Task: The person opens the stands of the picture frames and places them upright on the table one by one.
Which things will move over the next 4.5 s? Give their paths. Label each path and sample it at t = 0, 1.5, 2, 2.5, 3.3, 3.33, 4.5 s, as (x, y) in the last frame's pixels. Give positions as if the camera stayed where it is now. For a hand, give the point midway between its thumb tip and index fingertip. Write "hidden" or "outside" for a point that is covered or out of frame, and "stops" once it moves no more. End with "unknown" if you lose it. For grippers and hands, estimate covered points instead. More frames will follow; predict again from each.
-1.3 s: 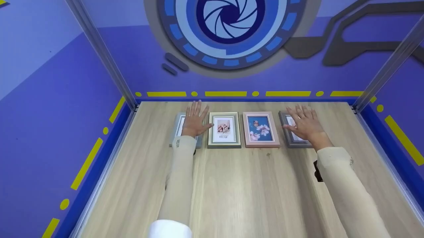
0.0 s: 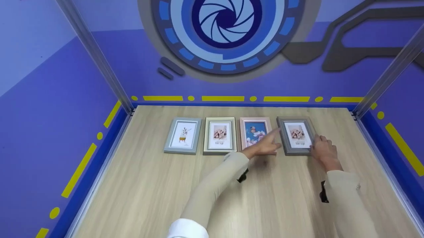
gray picture frame with bouquet photo: (297, 136) (301, 144) (306, 142) (293, 130) (255, 136) (255, 136) (258, 132)
left hand: (282, 138) (302, 151) (296, 146) (285, 141) (247, 152) (246, 153) (259, 150)
right hand: (314, 143) (319, 154) (320, 151) (299, 142) (273, 145) (272, 146) (259, 155)

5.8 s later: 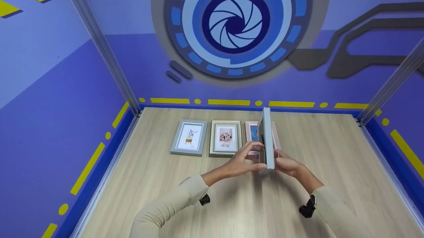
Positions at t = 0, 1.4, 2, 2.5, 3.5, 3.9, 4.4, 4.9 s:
gray picture frame with bouquet photo: (268, 138) (269, 138) (264, 142) (271, 136) (308, 129) (312, 134) stops
left hand: (266, 157) (252, 154) (257, 155) (260, 150) (288, 142) (294, 148) (296, 150) (295, 147)
right hand: (264, 159) (270, 156) (276, 153) (285, 147) (325, 140) (331, 145) stops

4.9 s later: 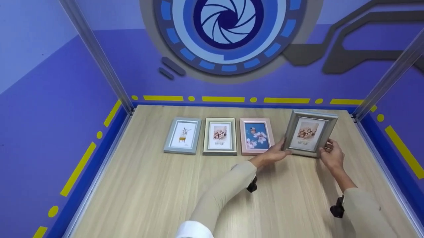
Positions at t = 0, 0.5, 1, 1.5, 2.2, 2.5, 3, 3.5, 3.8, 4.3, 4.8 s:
pink picture frame with blossom photo: (256, 136) (256, 136) (244, 143) (243, 131) (248, 134) (247, 140) (245, 145) (242, 150) stops
left hand: (290, 144) (273, 145) (253, 146) (251, 143) (243, 145) (242, 147) (241, 148) (242, 152) (242, 152) (244, 150) (249, 147)
right hand: (326, 145) (320, 160) (282, 153) (268, 148) (269, 148) (271, 149) (277, 149) (273, 149) (272, 149) (270, 152) (263, 156)

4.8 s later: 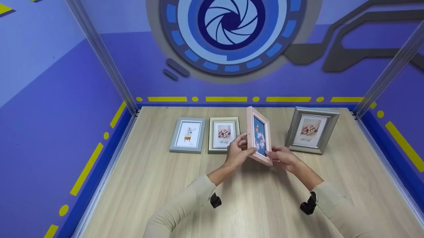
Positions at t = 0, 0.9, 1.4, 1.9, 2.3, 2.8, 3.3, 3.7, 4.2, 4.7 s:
pink picture frame with blossom photo: (260, 136) (266, 139) (268, 140) (265, 140) (264, 141) (262, 140) (263, 135) (264, 129) (267, 127) (268, 127)
left hand: (254, 144) (261, 150) (247, 144) (249, 149) (254, 150) (250, 154) (248, 148) (249, 140) (251, 138) (253, 136)
right hand: (268, 153) (264, 160) (268, 162) (267, 161) (268, 161) (275, 154) (280, 145) (283, 140) stops

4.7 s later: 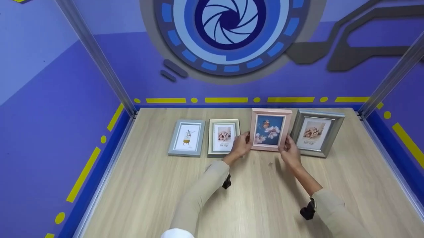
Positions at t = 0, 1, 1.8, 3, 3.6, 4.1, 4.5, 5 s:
gold picture frame with bouquet photo: (224, 137) (224, 137) (224, 138) (227, 143) (225, 147) (231, 147) (237, 146) (247, 144)
left hand: (253, 139) (220, 149) (218, 150) (217, 157) (212, 163) (222, 165) (236, 162) (245, 163)
right hand: (286, 143) (263, 159) (239, 155) (250, 152) (245, 158) (244, 161) (243, 161) (246, 164)

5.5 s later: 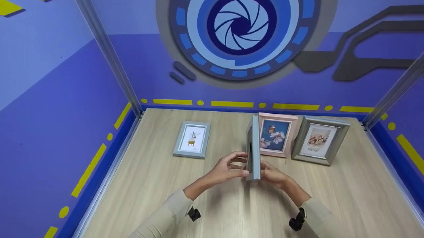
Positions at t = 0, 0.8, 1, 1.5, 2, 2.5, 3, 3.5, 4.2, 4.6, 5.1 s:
gold picture frame with bouquet photo: (254, 147) (252, 147) (247, 149) (238, 148) (232, 143) (229, 135) (233, 132) stops
left hand: (249, 165) (240, 164) (241, 164) (232, 163) (219, 153) (216, 144) (220, 141) (216, 143) (173, 152) (179, 150) (176, 153)
right hand: (252, 170) (249, 168) (248, 167) (245, 163) (248, 155) (247, 148) (249, 146) (249, 154) (211, 164) (204, 162) (207, 158)

